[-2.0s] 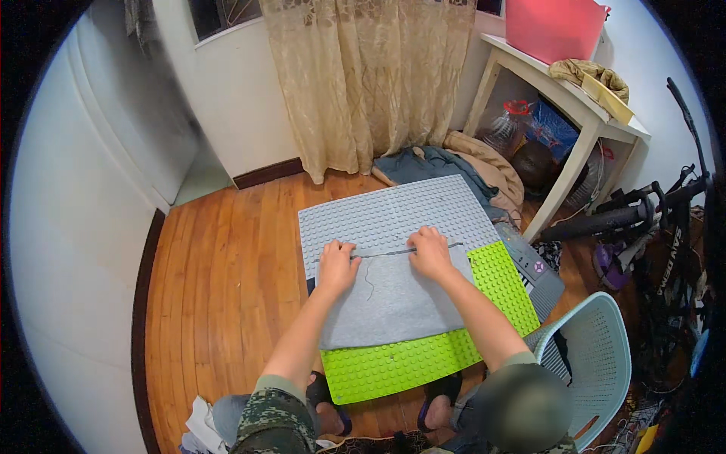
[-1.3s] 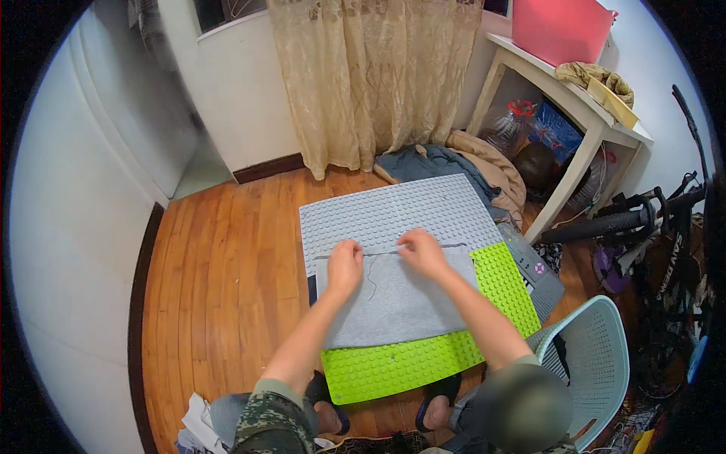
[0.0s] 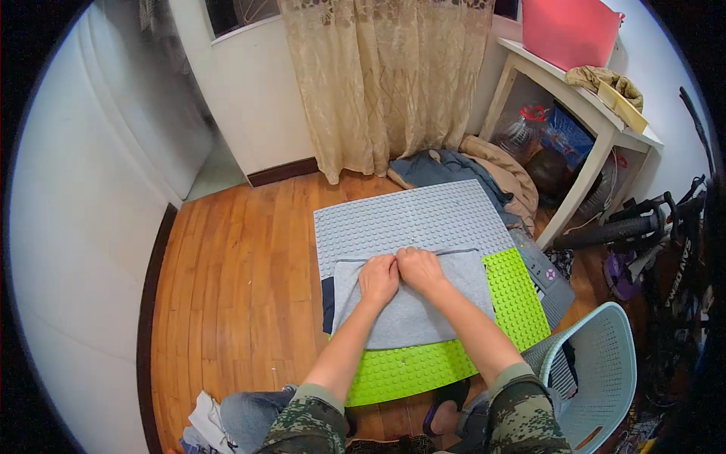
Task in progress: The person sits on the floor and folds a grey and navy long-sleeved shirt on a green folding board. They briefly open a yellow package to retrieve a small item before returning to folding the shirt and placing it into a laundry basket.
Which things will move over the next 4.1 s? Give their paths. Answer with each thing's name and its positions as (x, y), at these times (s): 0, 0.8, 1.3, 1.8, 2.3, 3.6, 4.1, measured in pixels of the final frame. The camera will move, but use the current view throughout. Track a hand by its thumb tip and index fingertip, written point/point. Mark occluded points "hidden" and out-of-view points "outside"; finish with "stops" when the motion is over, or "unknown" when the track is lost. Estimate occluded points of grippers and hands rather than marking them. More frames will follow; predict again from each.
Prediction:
left hand: (397, 263)/(394, 265) (384, 280)/(384, 275) (386, 413)/(397, 399) (372, 429)/(373, 425) (344, 264)/(335, 266) (338, 266)/(335, 266) (298, 298)/(292, 303)
right hand: (400, 258)/(405, 259) (405, 417)/(387, 403) (418, 416)/(385, 401) (471, 337)/(476, 332) (468, 252)/(482, 253) (441, 289)/(448, 276) (470, 282)/(482, 268)

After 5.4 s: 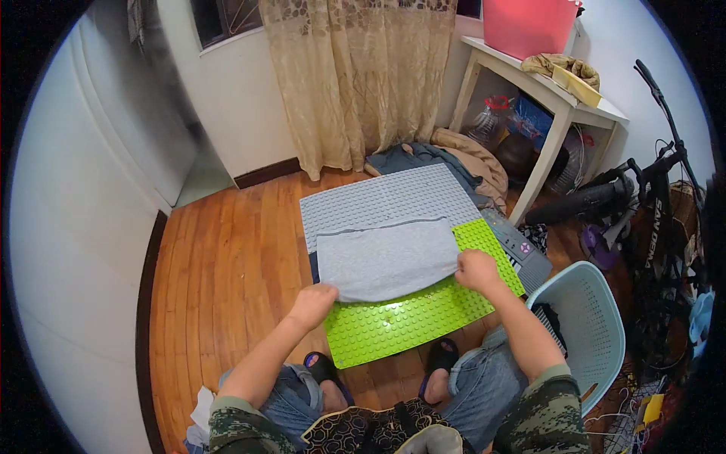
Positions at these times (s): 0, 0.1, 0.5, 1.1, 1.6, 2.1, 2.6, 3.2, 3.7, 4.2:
grey and navy long-sleeved shirt: (387, 260) (390, 252) (394, 267) (400, 283) (392, 284) (400, 283) (397, 281) (389, 279) (363, 281) (364, 281)
left hand: (329, 302)/(331, 294) (322, 288)/(324, 280) (299, 235)/(301, 225) (398, 270)/(394, 252) (338, 273)/(325, 254) (421, 263)/(405, 246) (415, 267)/(398, 252) (391, 260)/(396, 251) (366, 274)/(380, 258) (362, 274)/(375, 256)
right hand: (464, 270)/(464, 267) (470, 257)/(470, 254) (490, 211)/(489, 207) (401, 266)/(401, 248) (440, 260)/(448, 239) (461, 264)/(479, 256) (455, 271)/(469, 263) (439, 250)/(437, 240) (338, 278)/(350, 258) (335, 293)/(339, 272)

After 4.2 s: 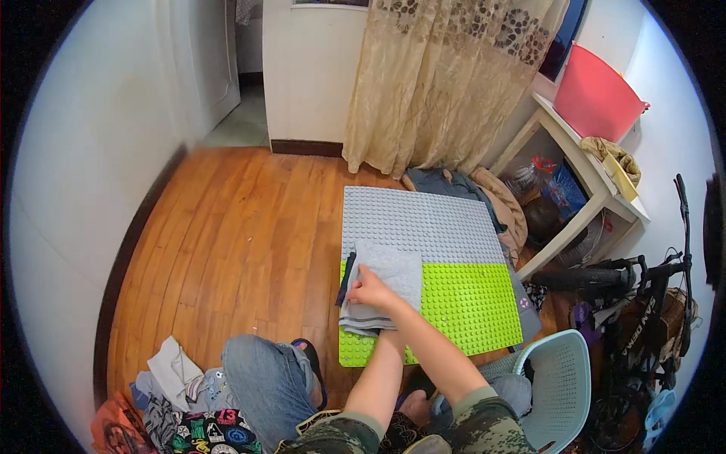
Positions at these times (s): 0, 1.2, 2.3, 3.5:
grey and navy long-sleeved shirt: (382, 286) (375, 293) (366, 293) (389, 311)
left hand: (385, 279)/(400, 266) (373, 273)/(366, 256) (366, 268)/(359, 247) (369, 290)/(366, 280)
right hand: (351, 290)/(358, 269) (366, 300)/(377, 269) (355, 335)/(361, 318) (420, 324)/(421, 323)

